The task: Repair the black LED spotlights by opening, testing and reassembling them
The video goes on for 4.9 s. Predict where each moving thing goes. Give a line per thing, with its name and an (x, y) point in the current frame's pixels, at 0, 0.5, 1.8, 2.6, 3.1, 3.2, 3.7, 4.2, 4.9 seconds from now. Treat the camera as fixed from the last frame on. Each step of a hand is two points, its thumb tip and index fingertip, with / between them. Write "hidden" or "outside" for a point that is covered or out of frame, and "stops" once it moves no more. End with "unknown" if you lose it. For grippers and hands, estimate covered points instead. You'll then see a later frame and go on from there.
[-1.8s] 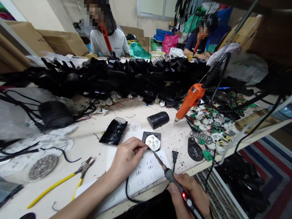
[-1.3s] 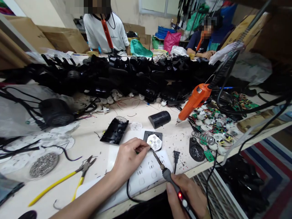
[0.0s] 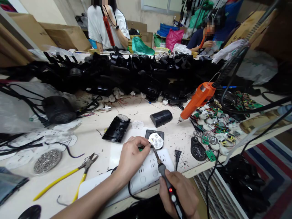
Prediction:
grey soldering iron: (168, 184) (166, 183) (169, 182) (173, 188) (258, 192) (279, 193) (233, 158) (226, 152) (226, 152)
left hand: (147, 144)/(148, 148) (147, 145)/(148, 149) (147, 147)/(149, 151) (148, 146)/(149, 150) (150, 145)/(149, 144) (150, 144)/(148, 145) (123, 142)/(121, 141) (86, 169)/(87, 163) (120, 186)/(126, 168)
right hand: (165, 177)/(165, 173) (163, 175)/(163, 172) (165, 175)/(165, 171) (170, 183)/(170, 177) unknown

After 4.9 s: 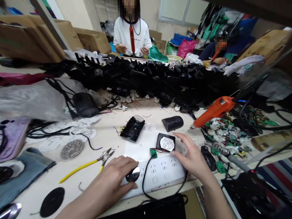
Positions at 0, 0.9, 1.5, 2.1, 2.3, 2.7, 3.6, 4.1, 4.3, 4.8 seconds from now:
orange electric screwdriver: (214, 111) (227, 134) (223, 147) outside (288, 205) hidden hidden outside (233, 130) (235, 125)
black round LED lens disc: (133, 174) (130, 168) (135, 157) (149, 157) (150, 158) (152, 160) (159, 165) (152, 145) (166, 143) (167, 144)
white LED module: (167, 144) (167, 144) (167, 144) (167, 144) (167, 144) (167, 144) (167, 144) (167, 144) (167, 144) (172, 147)
left hand: (134, 181)/(140, 166) (132, 175)/(136, 164) (138, 163)/(135, 146) (160, 152)/(160, 143) (157, 156)/(163, 156) (154, 158)/(159, 160) (160, 159)/(157, 159) (159, 152)/(153, 141) (170, 148)/(172, 138) (169, 150)/(173, 141)
right hand: (176, 147)/(176, 133) (206, 129)/(212, 126) (201, 137)/(208, 134) (251, 176)/(250, 158) (246, 187)/(245, 165) (224, 195)/(233, 170) unknown

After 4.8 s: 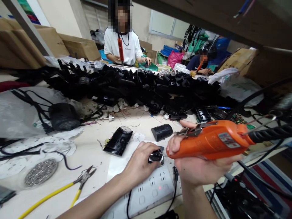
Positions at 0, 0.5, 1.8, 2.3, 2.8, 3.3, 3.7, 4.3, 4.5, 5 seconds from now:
orange electric screwdriver: (210, 141) (197, 141) (184, 136) (196, 127) stops
black round LED lens disc: (156, 156) (156, 157) (156, 154) (157, 154) (157, 155) (156, 152) (152, 150) (155, 154) (130, 160) hidden
white LED module: (161, 160) (160, 159) (159, 158) (156, 158) (155, 158) (155, 155) (152, 154) (156, 167) (130, 175) (121, 183)
green circuit board with power cord: (142, 167) (142, 167) (142, 167) (142, 167) (142, 167) (142, 167) (142, 167) (160, 202) (146, 198) (143, 201)
black spotlight housing with lens: (119, 141) (119, 141) (119, 141) (119, 141) (119, 141) (117, 140) (110, 163) (112, 165) (114, 181) (112, 200)
left hand: (158, 163)/(162, 153) (158, 163)/(162, 154) (158, 165)/(157, 152) (159, 168)/(158, 144) (113, 134)/(107, 130) (113, 138)/(113, 141) (107, 159)/(111, 151) (100, 158)/(111, 146) (105, 169)/(114, 151) (111, 172)/(124, 173)
right hand: (251, 157)/(183, 123) (233, 152)/(176, 126) (209, 143)/(167, 130) (213, 133)/(184, 118) (168, 167)/(166, 169) (163, 161)/(159, 163) (162, 156)/(156, 155) (157, 170)/(163, 172) (135, 176)/(146, 170) (132, 177)/(137, 177)

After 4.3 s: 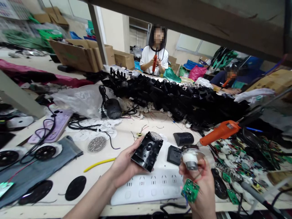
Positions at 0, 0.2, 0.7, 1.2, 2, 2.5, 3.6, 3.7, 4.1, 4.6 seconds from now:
black round LED lens disc: (190, 148) (168, 148) hidden hidden hidden hidden hidden hidden hidden hidden
white LED module: (191, 159) (168, 159) (158, 165) (159, 166) (159, 170) (161, 168) (155, 163) (152, 159) (150, 159) (148, 160)
green circuit board with power cord: (190, 190) (176, 185) (171, 189) (171, 191) (172, 195) (173, 191) (169, 173) (166, 167) (161, 169) (167, 169)
black spotlight housing with lens: (147, 151) (150, 163) (151, 175) (153, 175) (154, 178) (157, 176) (155, 163) (152, 158) (148, 157) (147, 159)
left hand: (142, 143)/(146, 137) (147, 151)/(149, 141) (151, 154)/(159, 159) (151, 155)/(160, 161) (154, 154)/(164, 165) (155, 154)/(165, 164) (159, 154)/(156, 146) (156, 149)/(153, 142) (152, 148)/(149, 142) (152, 151)/(147, 142)
right hand: (190, 163)/(193, 166) (172, 162)/(177, 162) (166, 164)/(168, 167) (166, 166)/(167, 171) (166, 170)/(168, 178) (170, 171)/(168, 172) (179, 169)/(176, 165) (177, 172)/(178, 163) (151, 182)/(162, 159) (168, 174)/(170, 168)

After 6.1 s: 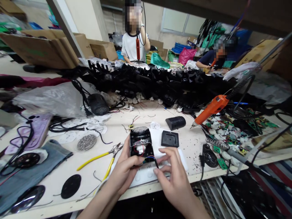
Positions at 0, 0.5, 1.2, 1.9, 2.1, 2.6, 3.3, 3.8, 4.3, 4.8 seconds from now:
white LED module: (141, 148) (140, 148) (140, 144) (139, 145) (140, 145) (142, 145) (146, 143) (148, 150) (148, 148) (147, 147)
black spotlight housing with lens: (141, 145) (140, 145) (138, 142) (137, 143) (138, 143) (141, 144) (146, 144) (149, 149) (148, 148) (148, 146)
left hand: (144, 158)/(136, 131) (144, 156)/(130, 130) (145, 149)/(125, 129) (144, 150)/(123, 130) (145, 149)/(124, 130) (144, 153)/(135, 132) (146, 152)/(147, 137) (142, 148)/(148, 136) (148, 152)/(147, 136) (151, 157)/(149, 138)
right hand: (158, 170)/(156, 154) (159, 157)/(153, 159) (155, 155)/(150, 157) (150, 155)/(148, 152) (150, 156)/(148, 153) (156, 161)/(146, 155) (162, 153)/(153, 147) (153, 147)/(143, 144) (162, 148)/(155, 146) (152, 156)/(150, 156)

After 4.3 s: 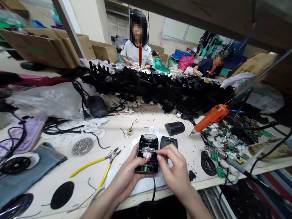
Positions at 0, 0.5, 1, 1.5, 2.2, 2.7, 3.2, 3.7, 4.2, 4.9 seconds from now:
white LED module: (147, 154) (147, 153) (146, 153) (148, 154) (146, 154) (145, 154) (147, 152) (142, 151) (144, 150) (144, 147)
green circuit board with power cord: (146, 168) (146, 168) (146, 167) (147, 168) (145, 169) (144, 167) (143, 166) (142, 165) (142, 163) (143, 158)
black spotlight housing with lens: (147, 155) (147, 153) (146, 152) (148, 154) (147, 154) (145, 153) (146, 152) (142, 152) (143, 152) (144, 150)
black curved housing cover: (175, 128) (175, 128) (175, 128) (175, 128) (175, 128) (175, 128) (175, 128) (172, 127) (167, 124) (166, 133)
left hand: (148, 159)/(147, 142) (150, 164)/(148, 143) (147, 162)/(146, 145) (147, 155)/(148, 143) (149, 162)/(147, 144) (148, 163)/(146, 144) (147, 148)/(148, 143) (137, 142)/(145, 144) (138, 143)/(147, 148) (145, 162)/(147, 144)
right hand: (162, 155)/(155, 153) (152, 164)/(150, 164) (153, 160)/(151, 163) (155, 159)/(156, 163) (157, 158)/(152, 160) (153, 160)/(149, 164) (151, 162)/(147, 164) (168, 131)/(178, 122) (165, 139)/(171, 119) (164, 148)/(172, 127)

